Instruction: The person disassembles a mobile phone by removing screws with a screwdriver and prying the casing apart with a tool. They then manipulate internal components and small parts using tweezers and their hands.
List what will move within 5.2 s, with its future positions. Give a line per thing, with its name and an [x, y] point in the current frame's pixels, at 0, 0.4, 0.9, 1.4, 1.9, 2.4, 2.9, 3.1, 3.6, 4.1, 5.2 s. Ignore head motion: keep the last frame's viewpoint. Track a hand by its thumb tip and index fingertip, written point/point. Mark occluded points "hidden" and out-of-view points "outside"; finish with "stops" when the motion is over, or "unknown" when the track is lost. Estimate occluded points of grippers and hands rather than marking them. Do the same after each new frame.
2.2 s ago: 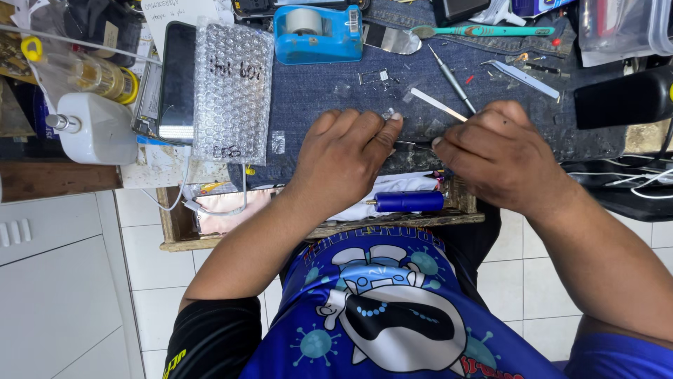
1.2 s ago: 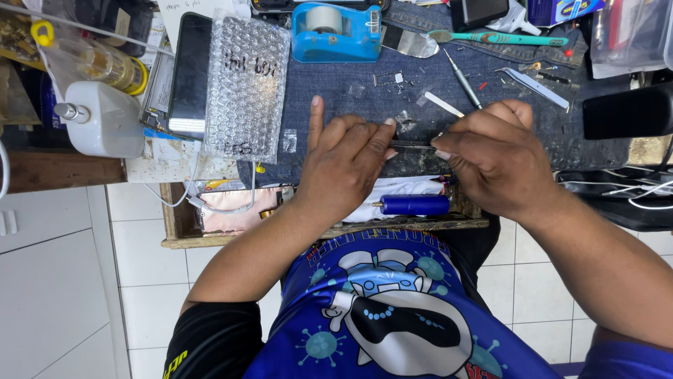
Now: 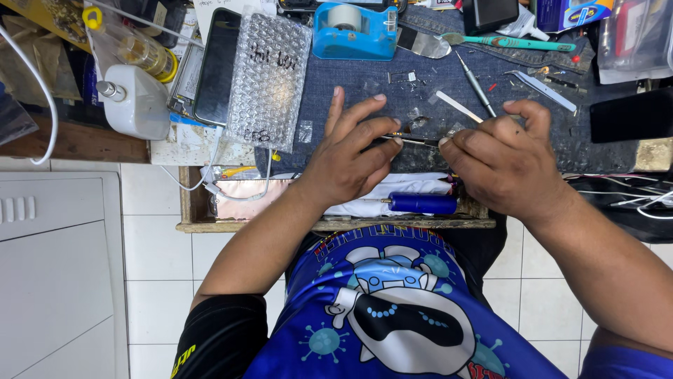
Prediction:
black phone frame: [408, 138] [403, 136] [384, 131] [376, 128] [373, 133] [366, 136] [378, 114] [377, 123] [417, 116] [429, 132] [439, 144]
phone display panel with orange flex cable: hidden hidden hidden hidden hidden hidden [379, 129] [376, 137] [405, 135] [415, 148] [429, 161]
flat metal pry blade: [427, 144] [417, 142] [395, 139] [392, 136] [388, 140] [369, 142] [400, 116] [401, 128] [427, 123] [446, 142] [457, 161]
left hand: [389, 162]/[397, 148] [390, 160]/[395, 147] [365, 144]/[385, 109] [360, 136]/[369, 114] [353, 134]/[375, 118] [350, 144]/[372, 97] [353, 125]/[353, 107] [354, 122]/[357, 108] [416, 141]/[414, 92] [432, 149]/[435, 107] [448, 158]/[456, 105]
right hand: [453, 155]/[443, 150] [441, 149]/[431, 144] [421, 148]/[410, 144] [418, 144]/[406, 137] [412, 150]/[400, 143] [389, 154]/[378, 147] [412, 122]/[410, 113] [409, 133]/[412, 122] [433, 126]/[435, 119] [454, 142]/[462, 134] [464, 167]/[476, 158]

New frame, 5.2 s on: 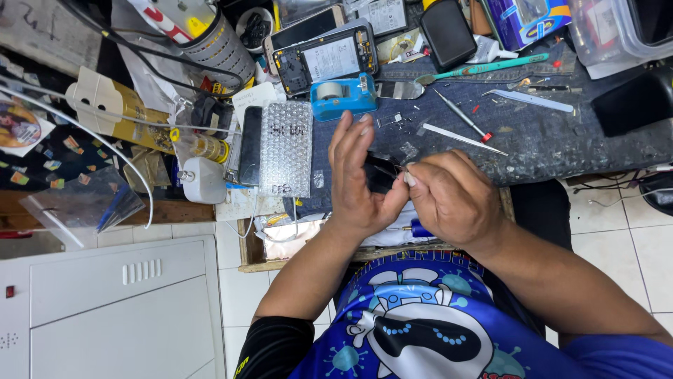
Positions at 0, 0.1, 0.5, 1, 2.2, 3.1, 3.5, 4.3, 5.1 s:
black phone frame: [383, 163] [385, 165] [386, 170] [381, 170] [374, 144] [377, 142] [382, 142] [370, 158] [366, 168]
phone display panel with orange flex cable: [379, 177] [381, 179] [383, 182] [378, 184] [375, 160] [377, 157] [381, 156] [365, 167] [356, 175]
flat metal pry blade: [401, 173] [400, 176] [399, 176] [402, 172] [446, 141] [460, 144] [460, 147] [451, 146] [512, 95]
left hand: [406, 174]/[371, 134] [406, 173]/[369, 136] [406, 176]/[368, 143] [407, 179]/[358, 144] [407, 172]/[323, 120] [409, 171]/[329, 114] [409, 173]/[338, 113] [388, 186]/[344, 112] [369, 194]/[354, 143]
right hand: [410, 177]/[413, 167] [409, 177]/[412, 167] [410, 182]/[410, 166] [412, 184]/[409, 167] [411, 159]/[407, 147] [413, 158]/[417, 142] [421, 164]/[416, 151] [430, 161]/[425, 147] [384, 196]/[363, 116]

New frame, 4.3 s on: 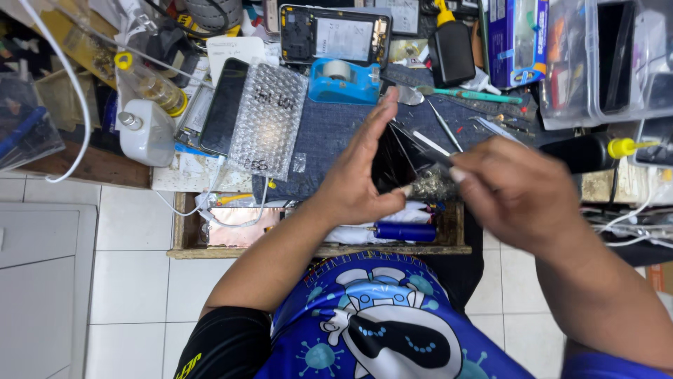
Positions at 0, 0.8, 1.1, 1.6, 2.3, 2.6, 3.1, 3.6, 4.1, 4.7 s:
black phone frame: [396, 154] [395, 164] [396, 149] [395, 143] [415, 142] [434, 125] [448, 129] [503, 152] [477, 173] [466, 164]
phone display panel with orange flex cable: [388, 162] [375, 168] [367, 148] [358, 127] [362, 130] [344, 112] [303, 117] [279, 151] [250, 178] [264, 224]
flat metal pry blade: [437, 158] [481, 133] stops
left hand: [399, 186]/[391, 99] [384, 191]/[400, 135] [361, 178]/[390, 124] [349, 140]/[364, 98] [351, 110]/[362, 95] [330, 104]/[340, 87] [276, 111]/[280, 93] [253, 144]/[253, 130] [219, 182]/[217, 169] [245, 243]/[234, 241]
right hand: [464, 172]/[464, 158] [402, 196]/[410, 109] [397, 181]/[391, 100] [409, 156]/[397, 91] [423, 119]/[423, 99] [449, 103]/[454, 87] [478, 110]/[483, 96] [521, 140]/[507, 121] [482, 151]/[475, 141] [475, 149]/[471, 141]

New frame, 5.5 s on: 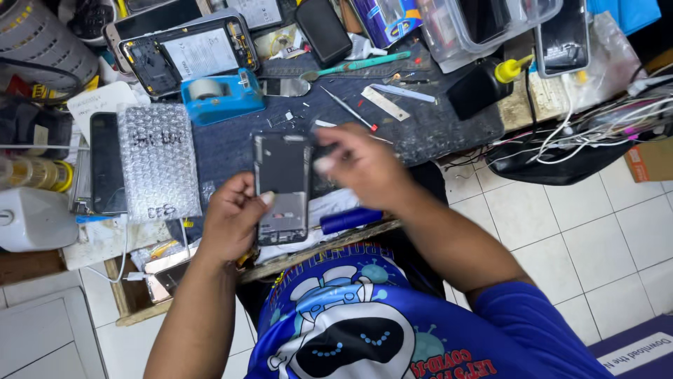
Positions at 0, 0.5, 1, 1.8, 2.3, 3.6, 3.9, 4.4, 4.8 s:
black phone frame: [282, 187] [239, 157] [228, 139] [254, 187] [258, 186] [258, 185] [260, 183] stops
blue rotary tool with metal rod: [350, 219] [335, 225] [376, 213] [395, 192] [387, 192] [382, 200] stops
left hand: [273, 194]/[272, 179] [236, 174]/[228, 151] [226, 158]/[217, 142] [249, 198]/[254, 172] [248, 197]/[255, 168] stops
right hand: [329, 164]/[326, 140] [325, 240]/[317, 219] [357, 232]/[345, 206] [367, 206]/[361, 183] [355, 206]/[355, 184] [350, 214]/[352, 191] stops

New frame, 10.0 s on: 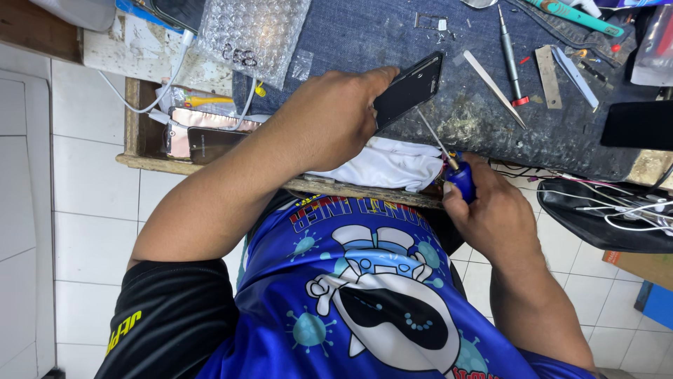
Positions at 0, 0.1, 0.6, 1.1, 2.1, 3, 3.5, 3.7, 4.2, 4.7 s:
black phone frame: [393, 98] [394, 98] [395, 96] [396, 96] [405, 12] [416, 17] [405, 18] [404, 13] outside outside
blue rotary tool with metal rod: [461, 179] [454, 183] [456, 182] [455, 184] [494, 149] [476, 139] [454, 154] [451, 160] [458, 166] [440, 162]
left hand: [369, 113]/[397, 70] [369, 112]/[399, 70] [371, 110]/[399, 67] [372, 112]/[400, 69] [388, 38]/outside [406, 25]/outside [399, 22]/outside [396, 21]/outside outside [389, 8]/outside
right hand: [448, 188]/[465, 158] [444, 189]/[461, 162] [443, 191]/[463, 162] [446, 190]/[465, 160] [477, 159]/[508, 113] [463, 149]/[490, 105] [437, 167]/[465, 123] [436, 170]/[463, 127] [445, 174]/[472, 133] [426, 171]/[452, 130]

